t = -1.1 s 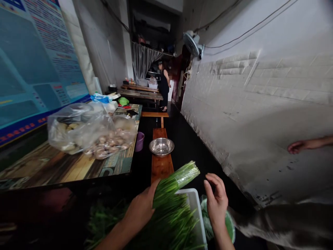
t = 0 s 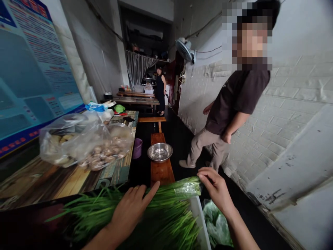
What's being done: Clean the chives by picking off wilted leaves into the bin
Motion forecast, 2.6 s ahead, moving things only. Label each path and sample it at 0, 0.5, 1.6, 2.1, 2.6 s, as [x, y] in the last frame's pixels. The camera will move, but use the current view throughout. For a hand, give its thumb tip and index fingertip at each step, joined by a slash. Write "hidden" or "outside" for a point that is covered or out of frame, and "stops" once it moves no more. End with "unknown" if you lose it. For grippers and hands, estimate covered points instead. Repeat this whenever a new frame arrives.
bunch of green chives: [153, 197] [150, 202] [143, 196] [135, 193] hidden
clear tape strip: [186, 188] [187, 204] [178, 188] [177, 189] [196, 190]
left hand: [132, 199]/[157, 183] [136, 193]/[163, 186] [133, 200]/[151, 181] [128, 198]/[140, 178] unknown
right hand: [199, 174]/[196, 175] [181, 184]/[181, 192] [199, 191]/[197, 194] [195, 197]/[195, 195] [224, 185]/[225, 194]

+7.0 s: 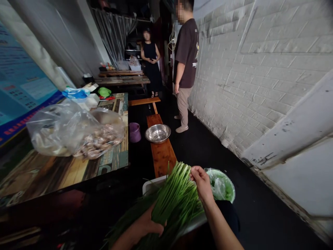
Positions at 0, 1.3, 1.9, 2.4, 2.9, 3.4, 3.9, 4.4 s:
bunch of green chives: [171, 200] hidden [152, 201] [178, 196] [177, 199] [173, 199] [164, 199] [161, 199]
right hand: [192, 168]/[191, 172] [181, 174]/[182, 174] [216, 181]/[219, 183] [184, 183]/[183, 176] unknown

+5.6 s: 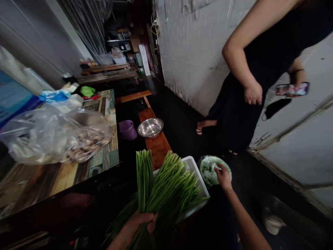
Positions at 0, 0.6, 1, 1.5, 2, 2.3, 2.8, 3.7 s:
bunch of green chives: [155, 192] [158, 189] [159, 190] [162, 191] [166, 186] [169, 185] [168, 187] [167, 187]
left hand: [154, 213]/[154, 221] [160, 211]/[157, 222] [158, 212]/[157, 220] [159, 216]/[153, 228] [164, 206]/[163, 214] [167, 203]/[167, 211] [164, 204]/[163, 212] [164, 204]/[165, 212]
right hand: [214, 164]/[215, 164] [179, 177]/[185, 165] [183, 173]/[186, 176] [203, 163]/[204, 169] [221, 163]/[223, 164] [193, 176]/[192, 182] [216, 167]/[215, 170] [192, 179]/[192, 184]

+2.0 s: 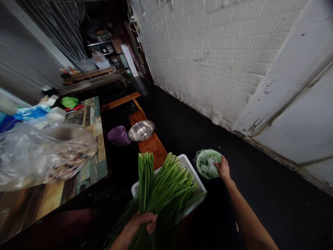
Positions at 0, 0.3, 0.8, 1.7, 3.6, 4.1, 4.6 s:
right hand: [213, 157]/[216, 158] [183, 176]/[184, 183] [207, 163]/[206, 166] [183, 180]/[184, 184] [175, 169]/[177, 163] [186, 164]/[185, 167] [194, 163]/[193, 163]

